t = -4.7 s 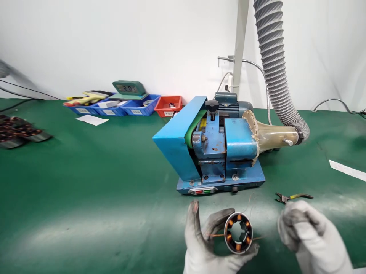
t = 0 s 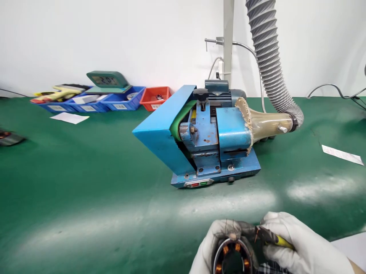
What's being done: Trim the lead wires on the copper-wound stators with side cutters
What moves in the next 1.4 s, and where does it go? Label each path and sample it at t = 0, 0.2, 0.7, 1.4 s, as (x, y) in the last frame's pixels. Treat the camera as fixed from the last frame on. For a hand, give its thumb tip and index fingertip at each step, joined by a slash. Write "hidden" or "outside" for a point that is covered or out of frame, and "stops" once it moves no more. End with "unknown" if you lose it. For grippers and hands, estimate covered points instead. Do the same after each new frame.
yellow-handled side cutters: (273, 238) (277, 232) (274, 198) (269, 202)
copper-wound stator: (232, 260) (232, 260) (240, 245) (243, 245)
right hand: (262, 248)/(259, 261) (263, 239)/(264, 252) (276, 200)/(273, 185) (244, 249)/(244, 221)

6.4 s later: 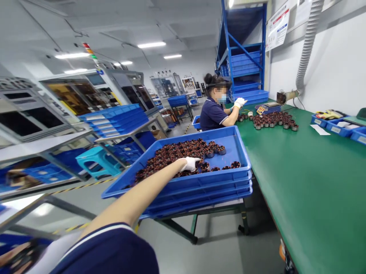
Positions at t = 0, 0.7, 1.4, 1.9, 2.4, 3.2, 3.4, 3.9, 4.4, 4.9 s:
copper-wound stator: hidden hidden (359, 209) outside outside outside outside hidden hidden hidden
bunch of copper-wound stators: hidden hidden (346, 212) (345, 201) stops

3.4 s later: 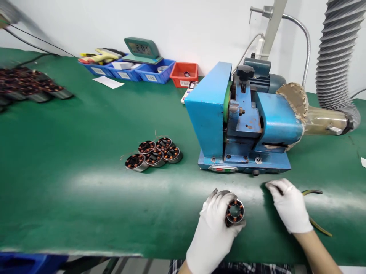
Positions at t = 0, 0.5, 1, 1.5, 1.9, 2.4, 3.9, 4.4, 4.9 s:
yellow-handled side cutters: (307, 203) (307, 203) (307, 203) (307, 203) (307, 203) (307, 203) (307, 203) (296, 198) (273, 231)
copper-wound stator: (234, 212) (246, 214) (244, 208) (244, 209) (237, 217) (241, 242) (231, 218) (243, 210) (247, 216)
left hand: (236, 218)/(235, 200) (267, 235)/(246, 186) (245, 214)/(249, 213) (244, 216)/(249, 208) (241, 230)/(241, 202) (241, 250)/(259, 240) (233, 230)/(236, 206) (245, 216)/(248, 214) (247, 217)/(250, 218)
right hand: (269, 188)/(266, 190) (252, 226)/(239, 197) (255, 202)/(257, 213) (255, 212)/(245, 212) (260, 211)/(247, 213) (260, 221)/(263, 237) (280, 207)/(266, 209) (290, 200)/(305, 195) (271, 250)/(270, 261)

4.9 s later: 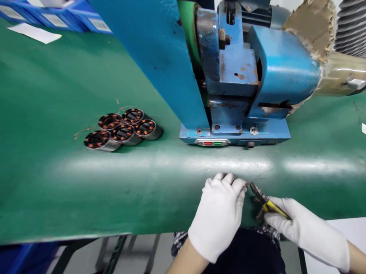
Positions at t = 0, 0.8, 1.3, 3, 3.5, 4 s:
yellow-handled side cutters: (268, 204) (289, 198) (301, 181) (363, 198) (290, 178) (292, 180)
copper-wound stator: (240, 189) (232, 195) (239, 201) (264, 234) (250, 217) (250, 228)
left hand: (239, 190)/(243, 191) (235, 200)/(241, 177) (221, 206)/(212, 175) unknown
right hand: (264, 218)/(262, 226) (277, 200)/(272, 198) (295, 184)/(299, 166) (278, 215)/(276, 203) (279, 180)/(283, 161) (289, 184)/(279, 179)

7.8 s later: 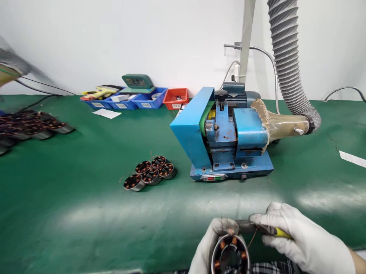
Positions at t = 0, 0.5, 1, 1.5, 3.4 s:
yellow-handled side cutters: (273, 231) (275, 199) stops
copper-wound stator: hidden (233, 252) (251, 232) (262, 222) hidden
right hand: (265, 241)/(249, 232) (282, 205)/(269, 190) (245, 249)/(247, 215) (253, 228)/(264, 206) (284, 139)/(284, 137)

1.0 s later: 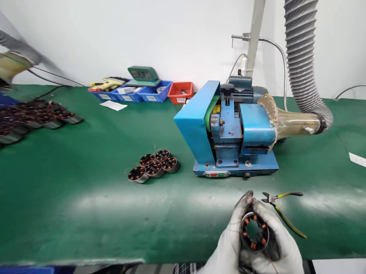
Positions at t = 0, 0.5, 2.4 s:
copper-wound stator: (254, 231) (266, 222) hidden
left hand: (249, 206)/(253, 199) (231, 202)/(232, 200) unknown
right hand: (248, 248)/(251, 214) (256, 227)/(269, 206) (290, 137)/(291, 135)

